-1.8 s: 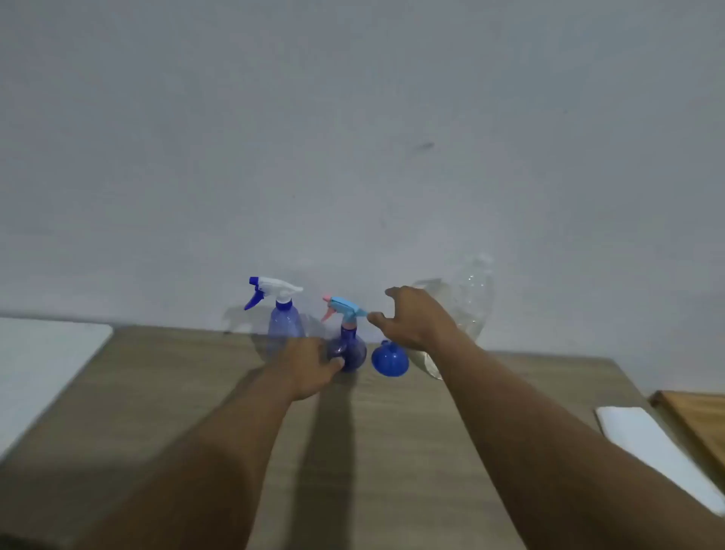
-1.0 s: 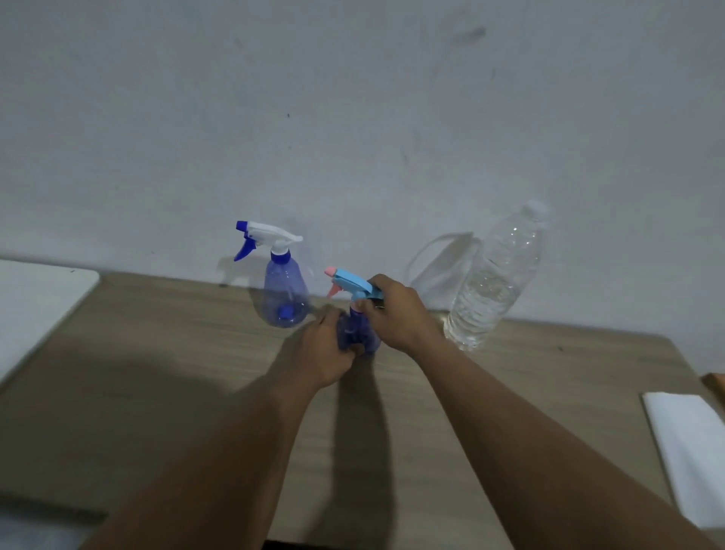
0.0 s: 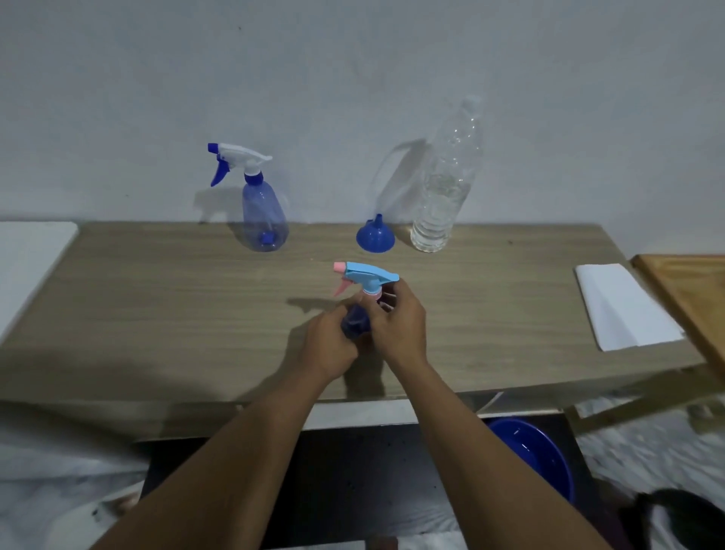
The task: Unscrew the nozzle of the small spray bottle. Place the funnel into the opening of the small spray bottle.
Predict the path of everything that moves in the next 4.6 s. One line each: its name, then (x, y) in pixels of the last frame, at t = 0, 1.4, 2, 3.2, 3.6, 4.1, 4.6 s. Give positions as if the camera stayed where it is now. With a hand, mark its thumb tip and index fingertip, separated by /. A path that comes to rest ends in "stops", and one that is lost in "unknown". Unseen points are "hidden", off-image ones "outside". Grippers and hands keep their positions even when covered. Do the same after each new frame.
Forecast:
small round blue spray bottle: (358, 322) (356, 316) (355, 315) (342, 301) stops
light blue and pink spray nozzle: (367, 277) (375, 278) (373, 269) (394, 294) (397, 293) (409, 295) (409, 295)
left hand: (357, 336)/(364, 315) (366, 328)/(361, 294) (368, 329)/(363, 300) (352, 320)/(337, 292) (352, 320)/(334, 284) (352, 320)/(335, 293) (350, 320)/(333, 292)
right hand: (361, 294)/(371, 283) (363, 289)/(367, 282) (365, 279)/(380, 239) (407, 304)/(411, 283) (403, 305)/(411, 281) (361, 245)/(385, 222) (363, 230)/(383, 199)

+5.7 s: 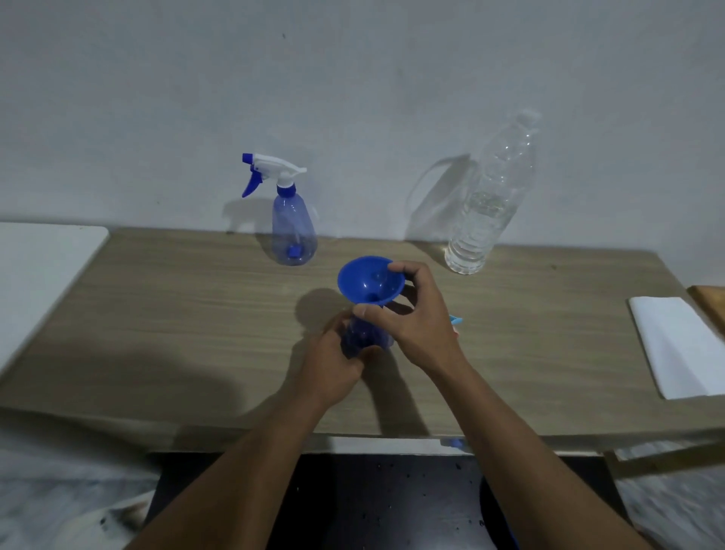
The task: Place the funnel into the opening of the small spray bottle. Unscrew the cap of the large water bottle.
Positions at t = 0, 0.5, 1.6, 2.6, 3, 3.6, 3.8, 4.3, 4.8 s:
large clear water bottle: (493, 196) (493, 196) (498, 195) (529, 231) (556, 275) (547, 272) (544, 270) stops
white bottle cap: (528, 118) (528, 118) (528, 118) (583, 146) (626, 192) (628, 190) (619, 188) (620, 187) (617, 180)
left hand: (378, 345)/(364, 318) (377, 346)/(369, 314) (520, 241)/(473, 201) (524, 265)/(505, 225) (546, 311)/(520, 249) (585, 292)/(537, 253) (581, 296)/(544, 249) (557, 298)/(538, 248) (558, 291)/(528, 244)
right hand: (358, 310)/(389, 269) (358, 311)/(390, 254) (544, 126)/(573, 81) (554, 183)/(575, 137) (590, 204)/(626, 176) (620, 184)/(621, 186) (625, 187)/(608, 169) (603, 190)/(612, 178) (612, 182)/(605, 165)

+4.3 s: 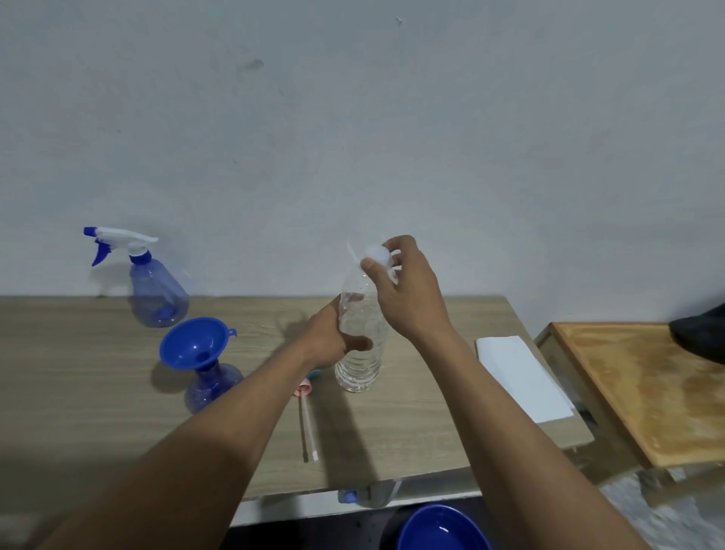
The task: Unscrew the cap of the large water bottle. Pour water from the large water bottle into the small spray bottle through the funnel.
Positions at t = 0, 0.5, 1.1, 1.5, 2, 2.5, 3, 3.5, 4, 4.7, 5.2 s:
large clear water bottle: (362, 321) (359, 320) (363, 314) (365, 313) (366, 310) (365, 317) (357, 313) (356, 309) (350, 295) (307, 313) (296, 311)
white bottle cap: (377, 256) (371, 252) (402, 268) (375, 400) (371, 414) stops
left hand: (372, 347)/(364, 303) (371, 341)/(351, 300) (370, 331)/(352, 292) (367, 333)/(354, 292) (361, 336)/(348, 295) (320, 337)/(313, 309) (235, 339)/(138, 307) (228, 347)/(173, 313) (226, 351)/(187, 326) stops
right hand: (366, 259)/(379, 248) (369, 253)/(373, 239) (401, 273)/(405, 255) (374, 405)/(375, 394) (371, 421)/(374, 401) (363, 368)/(394, 328) (325, 307)/(383, 255) (330, 306)/(385, 257) (325, 288)/(346, 222) (293, 314)/(250, 256) (287, 321)/(229, 272)

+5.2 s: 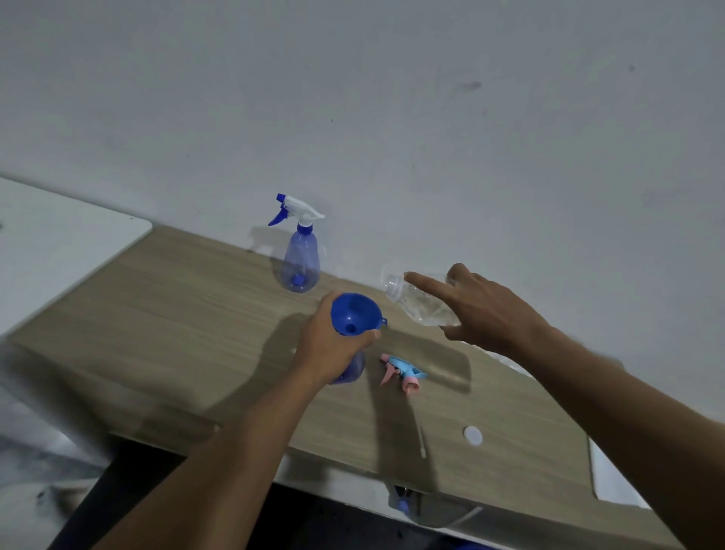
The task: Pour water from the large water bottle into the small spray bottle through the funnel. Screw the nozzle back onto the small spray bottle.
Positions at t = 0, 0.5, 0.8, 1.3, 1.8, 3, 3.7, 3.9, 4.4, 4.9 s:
blue plastic funnel: (356, 314) (355, 314) (355, 315) (355, 314) (354, 314) (356, 315) (353, 315) (351, 311) (352, 308) (392, 280)
large clear water bottle: (455, 315) (452, 311) (452, 310) (454, 311) (457, 312) (479, 310) (486, 305) stops
left hand: (378, 333)/(353, 297) (379, 334)/(354, 298) (379, 334)/(355, 299) (378, 335)/(355, 299) (378, 335)/(356, 299) (378, 334)/(356, 299) (379, 345)/(341, 298) (362, 364)/(346, 335) (350, 364)/(343, 344) (351, 365)/(346, 349)
right hand: (441, 321)/(410, 264) (439, 319)/(400, 264) (437, 320)/(399, 266) (438, 324)/(400, 269) (437, 328)/(403, 273) (456, 304)/(524, 271) (429, 313)/(466, 274) (337, 320)/(367, 264) (338, 328)/(343, 280) (380, 295)/(396, 265)

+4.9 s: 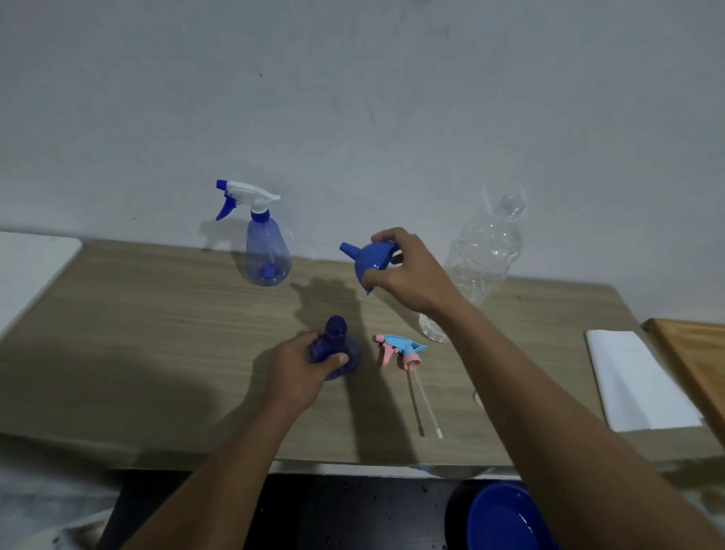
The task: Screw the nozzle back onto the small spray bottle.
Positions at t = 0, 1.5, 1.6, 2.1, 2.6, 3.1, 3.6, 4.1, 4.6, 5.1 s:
small round blue spray bottle: (335, 352) (340, 357) (341, 357) (340, 358) (339, 360) (337, 359) (338, 362) stops
light blue and pink spray nozzle: (401, 347) (406, 345) (410, 329) (373, 218) (338, 309) (328, 311) (332, 314) (343, 314) stops
blue plastic funnel: (373, 261) (361, 306) stops
right hand: (362, 282)/(374, 242) (400, 358)/(404, 341) (403, 341)/(409, 325) (360, 227)/(370, 196) (331, 321)/(334, 296) (331, 324)/(323, 293) (333, 335)/(332, 322) (329, 342)/(345, 332) (334, 337)/(341, 325) (335, 336)/(339, 325)

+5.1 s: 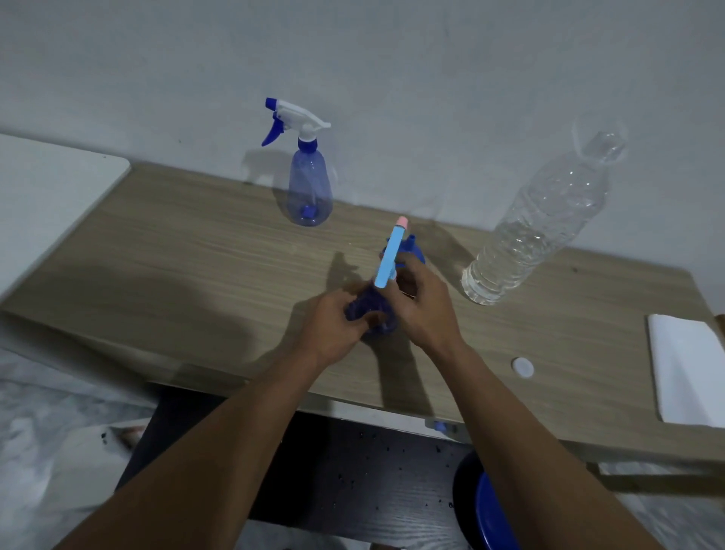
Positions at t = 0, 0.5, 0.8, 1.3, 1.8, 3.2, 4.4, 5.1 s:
small round blue spray bottle: (373, 312) (368, 310) (363, 307) (361, 311) (371, 346) (350, 473) (364, 442) (246, 258)
light blue and pink spray nozzle: (391, 254) (392, 258) (393, 258) (395, 261) (381, 261) (306, 343) (312, 324) (242, 183)
left hand: (384, 314)/(376, 296) (386, 319)/(374, 298) (383, 320)/(377, 288) (364, 328)/(373, 301) (312, 309)/(296, 281) (187, 324)/(173, 293) (190, 319)/(172, 290) (242, 282)/(251, 239)
right hand: (376, 277)/(381, 268) (374, 281)/(382, 273) (378, 276)/(383, 274) (373, 276)/(410, 263) (362, 268)/(371, 263) (272, 348)/(293, 378) (283, 321)/(300, 354) (238, 198)/(233, 191)

